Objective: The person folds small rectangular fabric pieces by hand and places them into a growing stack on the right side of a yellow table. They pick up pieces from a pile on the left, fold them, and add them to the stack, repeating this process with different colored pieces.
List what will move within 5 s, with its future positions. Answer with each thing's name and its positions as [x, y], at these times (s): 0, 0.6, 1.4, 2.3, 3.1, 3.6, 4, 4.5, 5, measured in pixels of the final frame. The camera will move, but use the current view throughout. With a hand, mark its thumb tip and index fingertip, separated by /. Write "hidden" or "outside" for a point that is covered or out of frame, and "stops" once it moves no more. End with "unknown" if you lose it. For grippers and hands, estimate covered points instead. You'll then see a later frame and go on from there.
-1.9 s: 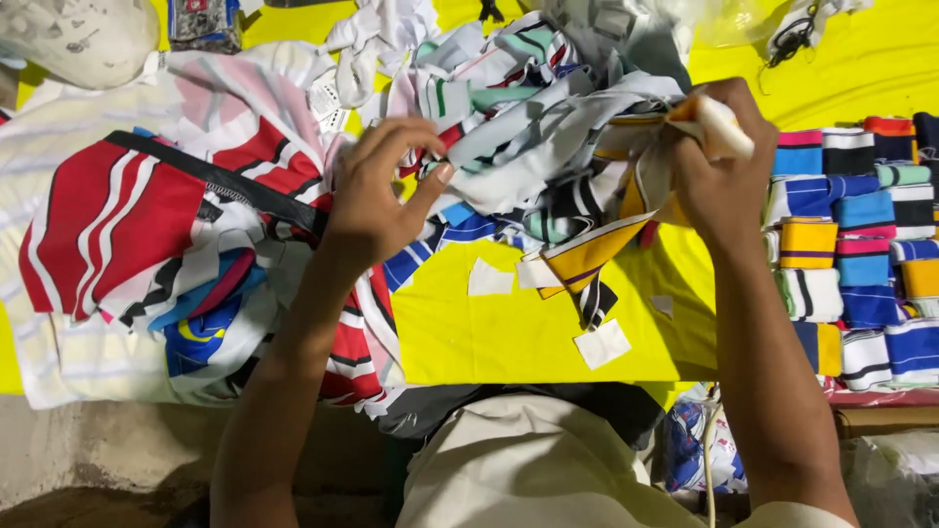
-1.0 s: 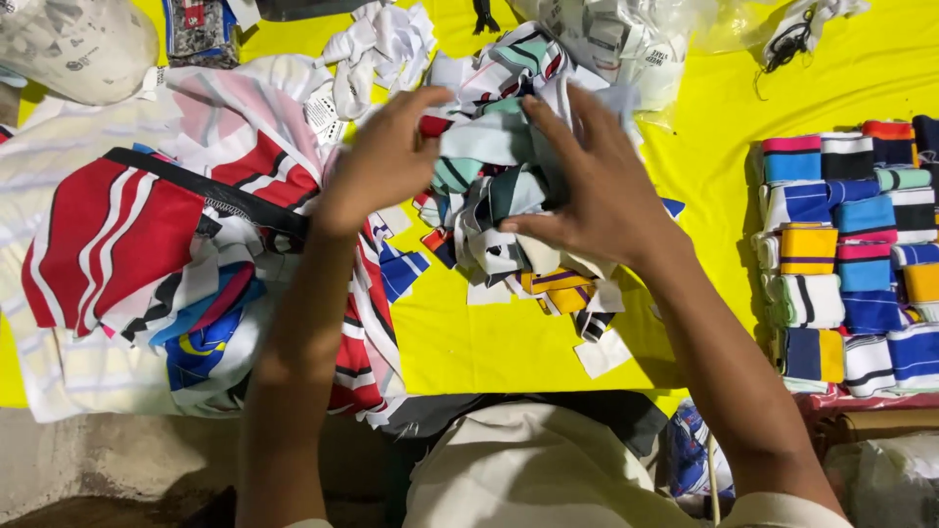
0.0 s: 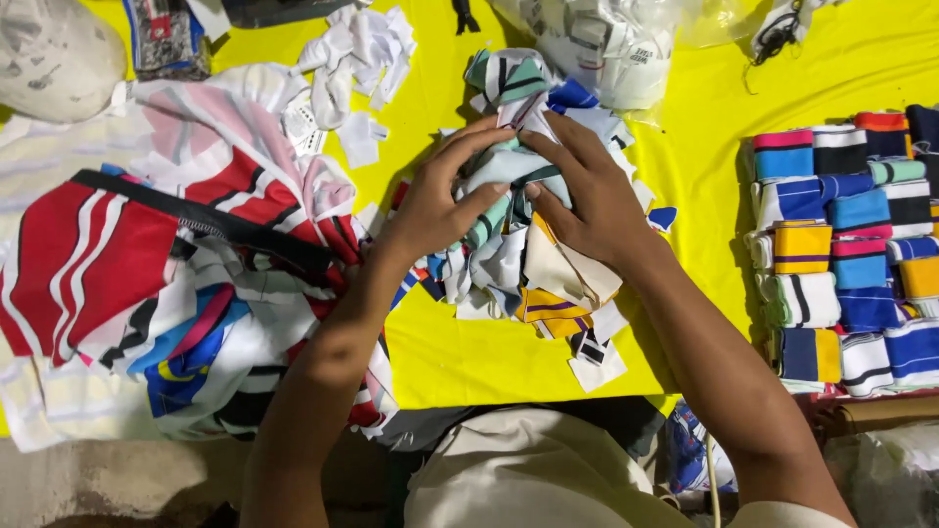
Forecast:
white fabric strip with purple stripe: hidden hidden [643, 134] [570, 191] [543, 209] [532, 217] [509, 206] [524, 205] [514, 203]
heap of mixed fabric scraps: [516, 198] [502, 197] [526, 174] stops
left hand: [506, 185]/[514, 131] [374, 199]/[362, 199] [641, 146]/[624, 124] [520, 70]/outside [539, 227]/[563, 204] [523, 260]/[514, 229] [466, 250]/[512, 176] [505, 242]/[524, 179] [515, 249]/[514, 256]
right hand: [536, 184]/[519, 134] [539, 179]/[536, 133] [543, 181]/[548, 180] [561, 261]/[532, 208] [543, 211]/[523, 244] [536, 224]/[513, 231] [540, 244]/[537, 179] [537, 212]/[518, 213] [541, 194]/[528, 205]

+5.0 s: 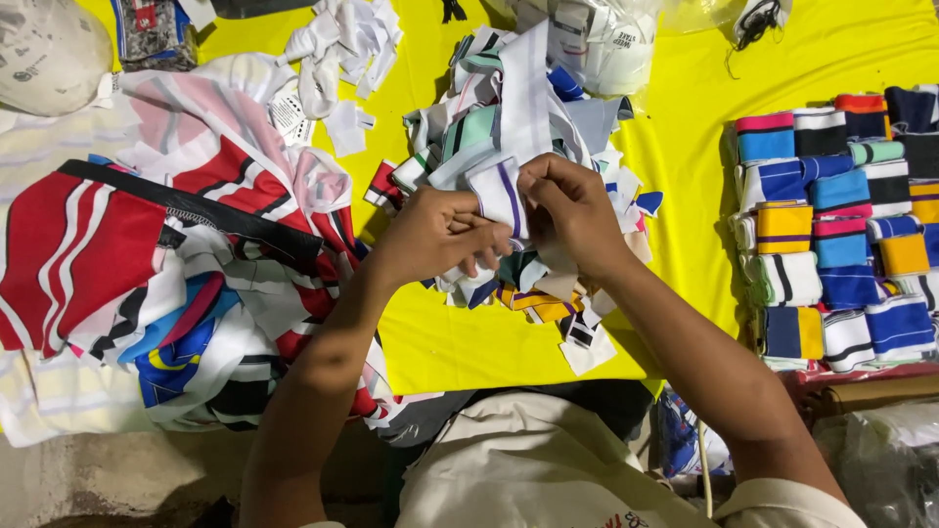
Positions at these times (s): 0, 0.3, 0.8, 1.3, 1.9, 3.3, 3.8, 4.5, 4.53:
white fabric strip with purple stripe: [502, 188] [496, 176] [503, 175] [514, 182] [518, 172] [516, 161] stops
left hand: [503, 232]/[503, 239] [501, 194]/[500, 210] [499, 193]/[489, 184] [505, 203]/[510, 193] [502, 196]/[515, 185] [496, 183]/[507, 171] [496, 191]/[505, 184] [500, 185]/[509, 177] [500, 186]/[509, 178]
right hand: [529, 179]/[515, 190] [522, 191]/[518, 183] [520, 192]/[509, 174] [515, 209]/[509, 184] [522, 197]/[514, 181] [526, 196]/[517, 170] [529, 195]/[519, 180] stops

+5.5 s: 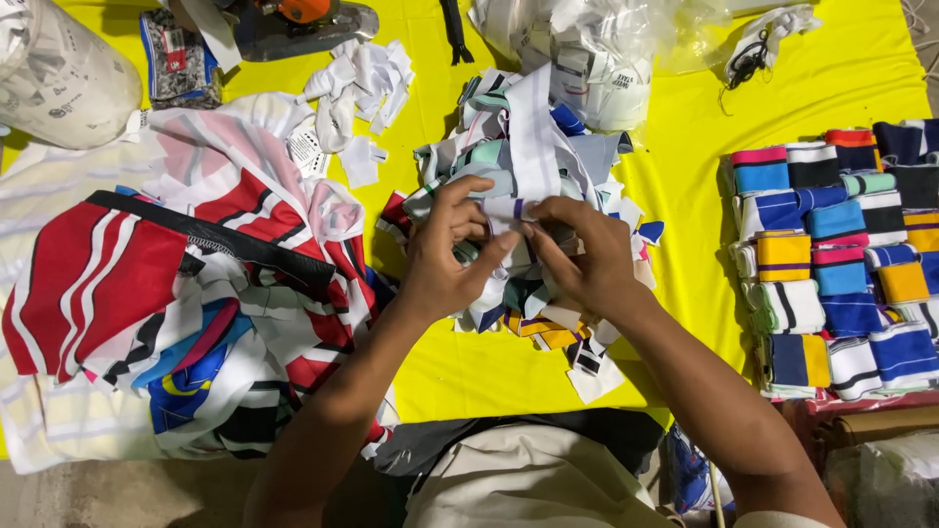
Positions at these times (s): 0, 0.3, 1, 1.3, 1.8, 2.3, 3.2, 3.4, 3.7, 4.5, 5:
left hand: [512, 236]/[494, 185] [507, 228]/[512, 208] [508, 227]/[511, 205] [503, 222]/[516, 210] [516, 238]/[513, 229] [516, 234]/[504, 204] [503, 225]/[508, 207] [502, 224]/[509, 215] [514, 233]/[514, 220] [502, 221]/[503, 201] [499, 227]/[507, 218]
right hand: [534, 228]/[531, 206] [537, 226]/[544, 202] [523, 231]/[517, 212] [526, 226]/[520, 215] [548, 221]/[544, 203] [558, 205]/[549, 184] [526, 228]/[519, 210] [528, 228]/[523, 219] [535, 219]/[531, 203] [521, 228]/[515, 206] [518, 240]/[523, 200]

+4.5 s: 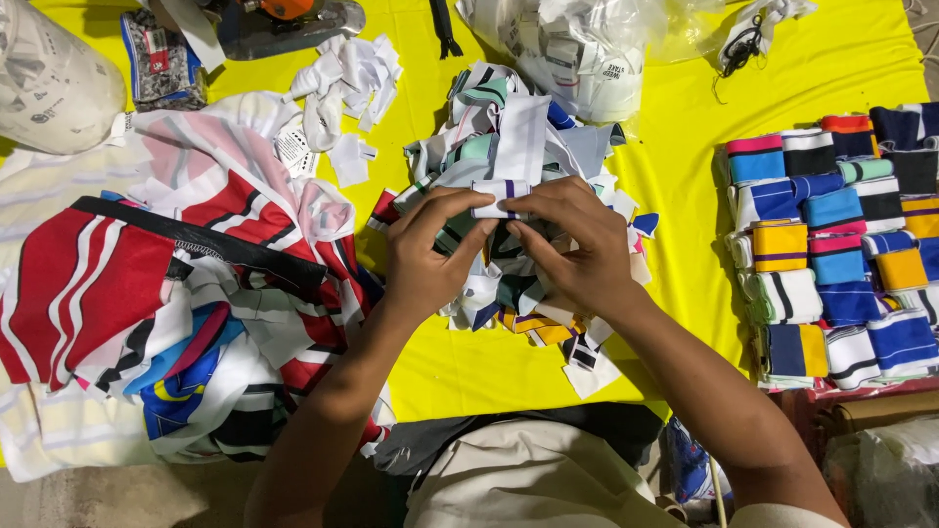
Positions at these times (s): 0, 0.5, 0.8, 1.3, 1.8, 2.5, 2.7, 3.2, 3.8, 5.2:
white fabric strip with purple stripe: [502, 197] [502, 216] [506, 206] [509, 201] [500, 202] [499, 216] [492, 218] [500, 204] [507, 229] [513, 223]
left hand: [491, 217]/[491, 197] [488, 223]/[496, 215] [499, 232]/[487, 180] [497, 224]/[503, 211] [486, 215]/[495, 203] [482, 220]/[492, 207] [471, 217]/[480, 200] [497, 232]/[504, 206] [505, 229]/[502, 204] [502, 231]/[509, 211]
right hand: [511, 224]/[503, 202] [508, 236]/[512, 195] [533, 217]/[549, 199] [513, 223]/[510, 195] [511, 224]/[502, 200] [520, 222]/[523, 177] [515, 234]/[526, 174] [514, 223]/[505, 201] [524, 225]/[520, 213] [518, 218]/[511, 205]

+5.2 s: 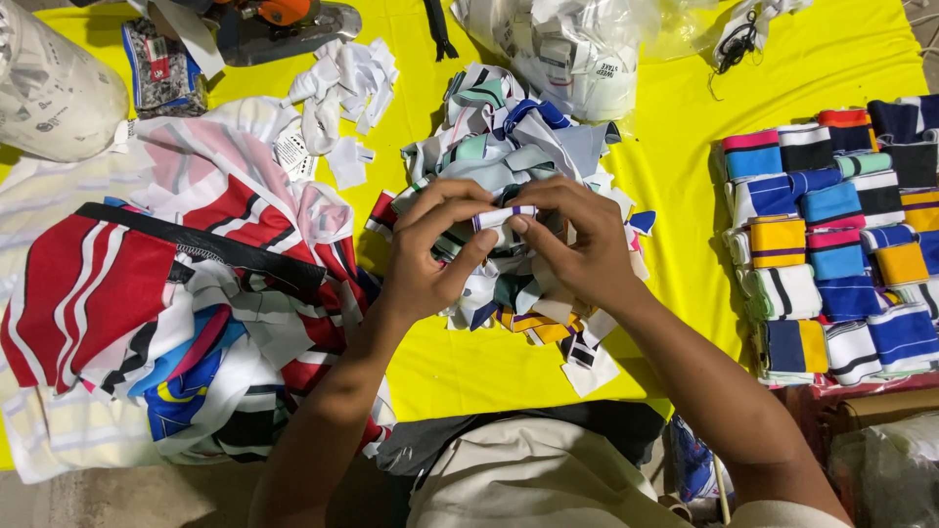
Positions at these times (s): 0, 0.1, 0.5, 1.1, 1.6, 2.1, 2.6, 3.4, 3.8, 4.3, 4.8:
white fabric strip with purple stripe: [503, 220] [501, 227] [498, 225] [567, 230] [920, 252] outside outside outside outside hidden hidden
yellow and cream fabric strip: [549, 305] [549, 305] [549, 305] [549, 305] [549, 305] [549, 305] [549, 305] [549, 305] [549, 305] [528, 230] [473, 210]
left hand: [495, 229]/[502, 210] [490, 227]/[498, 219] [489, 224]/[492, 205] [536, 236]/[549, 212] [854, 254]/[881, 230] outside outside outside [705, 197]/[730, 203] [492, 169]/[488, 155] [406, 132]/[407, 183]
right hand: [512, 217]/[504, 204] [509, 218]/[498, 200] [512, 212]/[499, 201] [574, 228]/[561, 202] [865, 276]/[867, 232] outside outside outside [689, 248]/[702, 215] [529, 158]/[521, 157] [509, 209]/[505, 162]

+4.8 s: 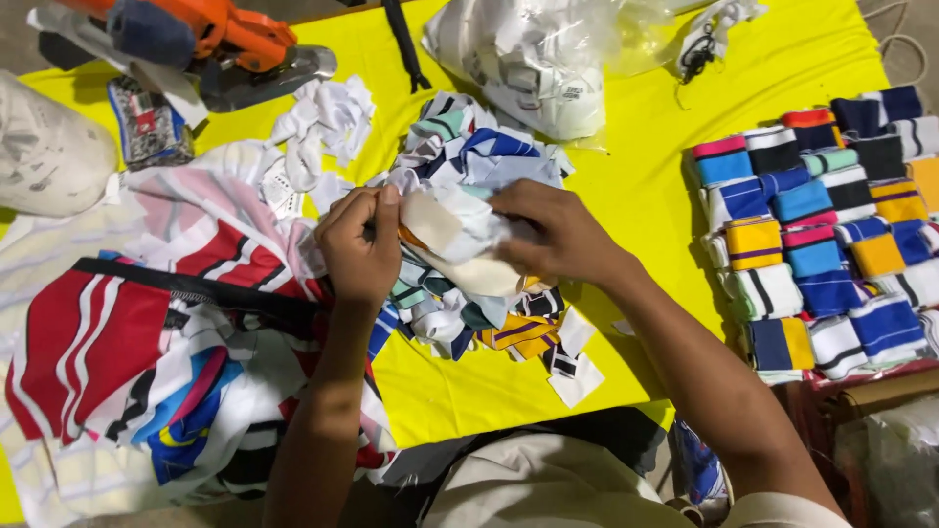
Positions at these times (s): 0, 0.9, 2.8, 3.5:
yellow and cream fabric strip: [458, 249] [504, 262] [517, 256] [508, 265]
plain pale grey fabric strip: [481, 220] [549, 181] hidden [489, 195]
left hand: [385, 186]/[390, 234] [469, 240]/[461, 224] [474, 270]/[470, 245] [454, 280]/[447, 251]
right hand: [491, 249]/[484, 204] [599, 130]/[582, 126] unknown

